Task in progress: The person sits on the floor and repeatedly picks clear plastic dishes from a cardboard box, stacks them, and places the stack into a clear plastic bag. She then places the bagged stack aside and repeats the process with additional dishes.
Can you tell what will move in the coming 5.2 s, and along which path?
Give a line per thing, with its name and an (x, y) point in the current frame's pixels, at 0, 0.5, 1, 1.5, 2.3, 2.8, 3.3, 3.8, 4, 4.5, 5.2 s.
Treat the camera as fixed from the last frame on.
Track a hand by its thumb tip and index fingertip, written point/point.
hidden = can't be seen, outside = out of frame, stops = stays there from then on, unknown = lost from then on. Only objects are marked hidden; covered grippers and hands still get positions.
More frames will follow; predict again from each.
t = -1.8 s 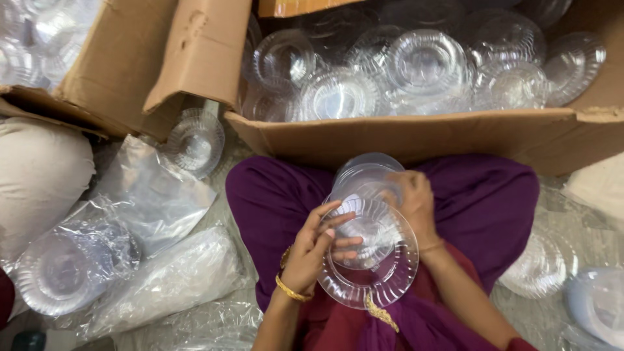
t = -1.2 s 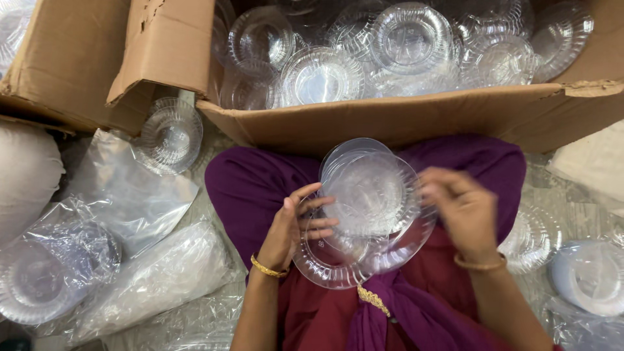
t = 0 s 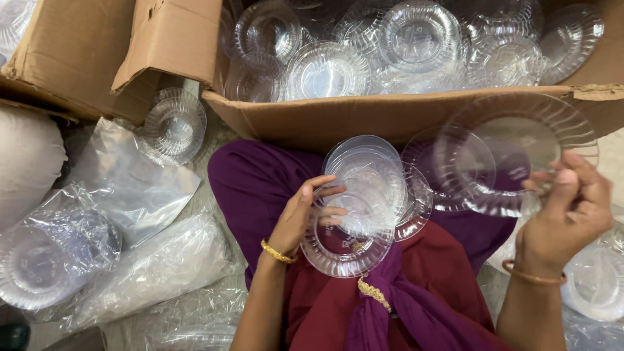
stack of clear plastic dishes: (346, 235) (336, 235) (343, 241) (339, 243) (326, 249) (331, 246) (330, 245) (327, 245) (328, 246) (332, 246) (342, 241)
left hand: (306, 185)/(333, 178) (300, 208)/(313, 180) (315, 216)/(331, 183) (312, 203)/(330, 191) (308, 220)/(321, 196) (306, 204)/(333, 190) (300, 198)/(330, 194) (306, 212)/(325, 195) (309, 208)/(326, 197) (306, 194)/(333, 196) (310, 190)/(331, 181)
right hand: (549, 165)/(545, 154) (452, 172)/(455, 164) (471, 160)/(481, 148) (398, 190)/(405, 171) (394, 178)/(403, 162) (401, 209)/(395, 195) (468, 162)/(471, 150) (408, 168)/(411, 161) (403, 180)/(416, 159) (502, 160)/(504, 153) (425, 193)/(423, 183)

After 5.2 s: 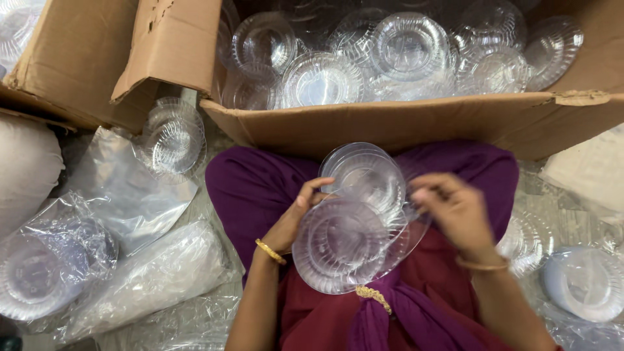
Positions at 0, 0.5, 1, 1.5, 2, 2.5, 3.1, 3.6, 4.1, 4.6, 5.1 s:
stack of clear plastic dishes: (340, 246) (324, 247) (334, 247) (339, 245) (344, 241) (341, 248) stops
left hand: (308, 195)/(328, 187) (290, 234)/(309, 197) (314, 216)/(329, 199) (309, 221)/(326, 192) (322, 215)/(338, 186) (322, 210)/(334, 201) (320, 199)/(344, 197) (313, 219)/(334, 201) (310, 236)/(335, 201) (319, 210)/(338, 194) (325, 218)/(341, 199)
right hand: (421, 196)/(419, 187) (426, 160)/(429, 157) (482, 161)/(479, 154) (426, 159)/(430, 151) (397, 179)/(405, 159) (423, 160)/(426, 156) (424, 194)/(425, 183) (476, 162)/(477, 159) (389, 173)/(396, 164) (406, 193)/(404, 181) (472, 157)/(472, 155)

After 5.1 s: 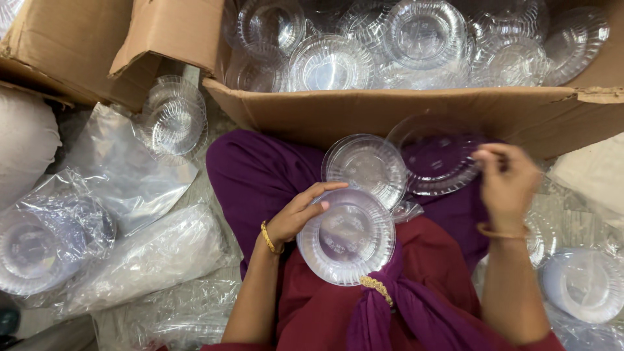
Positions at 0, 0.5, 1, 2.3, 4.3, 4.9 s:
stack of clear plastic dishes: (345, 237) (344, 237) (348, 234) (356, 211) (345, 203) (343, 200)
left hand: (329, 205)/(345, 187) (316, 217)/(341, 186) (315, 186)/(346, 180) (334, 199)/(353, 170) (339, 203)/(347, 176) (338, 205)/(349, 178)
right hand: (482, 149)/(482, 147) (393, 166)/(405, 148) (421, 195)/(415, 181) (409, 139)/(420, 125) unknown

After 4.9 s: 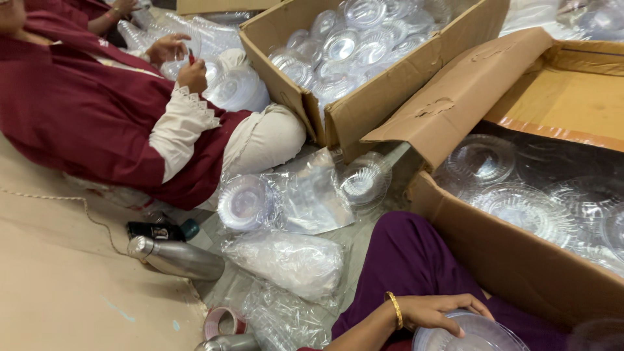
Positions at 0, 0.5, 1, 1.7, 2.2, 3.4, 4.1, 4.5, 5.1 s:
stack of clear plastic dishes: (468, 337) outside outside outside outside outside outside outside outside
loose pile of clear plastic dishes: (524, 326) (524, 326) outside hidden hidden hidden hidden hidden hidden
left hand: (461, 338)/(486, 321) (471, 347)/(500, 332) outside/(498, 338) (472, 308)/(501, 342) outside/(486, 350) (470, 338)/(492, 337) (464, 309)/(491, 343) (477, 338)/(489, 339) (477, 311)/(492, 334)

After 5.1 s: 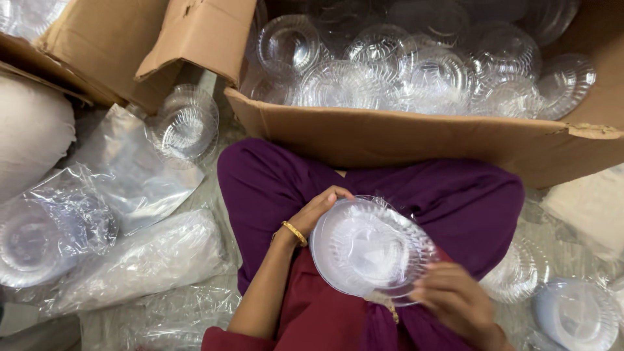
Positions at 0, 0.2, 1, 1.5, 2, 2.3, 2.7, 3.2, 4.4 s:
stack of clear plastic dishes: (363, 247) (361, 245) (362, 247) (350, 245) (341, 251) (320, 227) (372, 289) (355, 294) (386, 278)
clear plastic dish: (388, 255) (407, 265) (382, 243) hidden hidden hidden hidden hidden hidden
left hand: (334, 194)/(352, 201) (334, 193)/(352, 200) (337, 210)/(349, 201) (319, 211)/(332, 204) (320, 244)/(320, 209) (288, 229)/(277, 193) (345, 269)/(347, 208) (360, 224)/(393, 213) (356, 242)/(394, 221)
right hand: (417, 300)/(423, 293) (409, 309)/(412, 299) (422, 244)/(434, 217) (382, 241)/(376, 219) (363, 247)/(372, 207) (403, 210)/(396, 170) (442, 279)/(409, 234) (393, 267)/(395, 231) (561, 139)/(572, 124)

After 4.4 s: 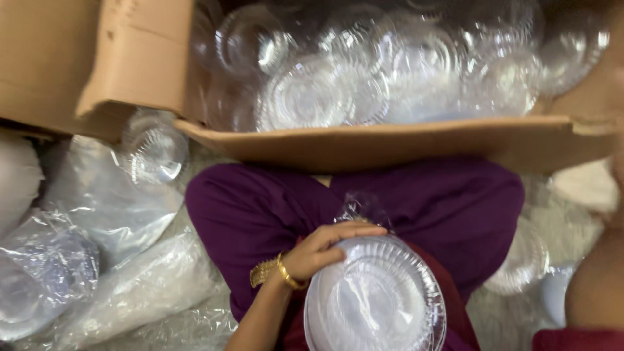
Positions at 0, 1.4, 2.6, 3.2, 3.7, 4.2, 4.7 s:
stack of clear plastic dishes: (374, 297) (363, 246) (477, 252) (446, 280) (439, 274) (457, 280) (458, 279)
left hand: (341, 261)/(381, 234) (327, 251)/(292, 201) (445, 245)/(466, 209) (412, 234)/(424, 224) (427, 272)/(414, 234) (434, 261)/(413, 233) (451, 260)/(424, 233)
right hand: (565, 125)/(577, 104) (394, 239)/(388, 200) (472, 266)/(532, 245) (463, 288)/(496, 277) (448, 300)/(466, 268) (484, 289)/(483, 253) (468, 281)/(466, 248)

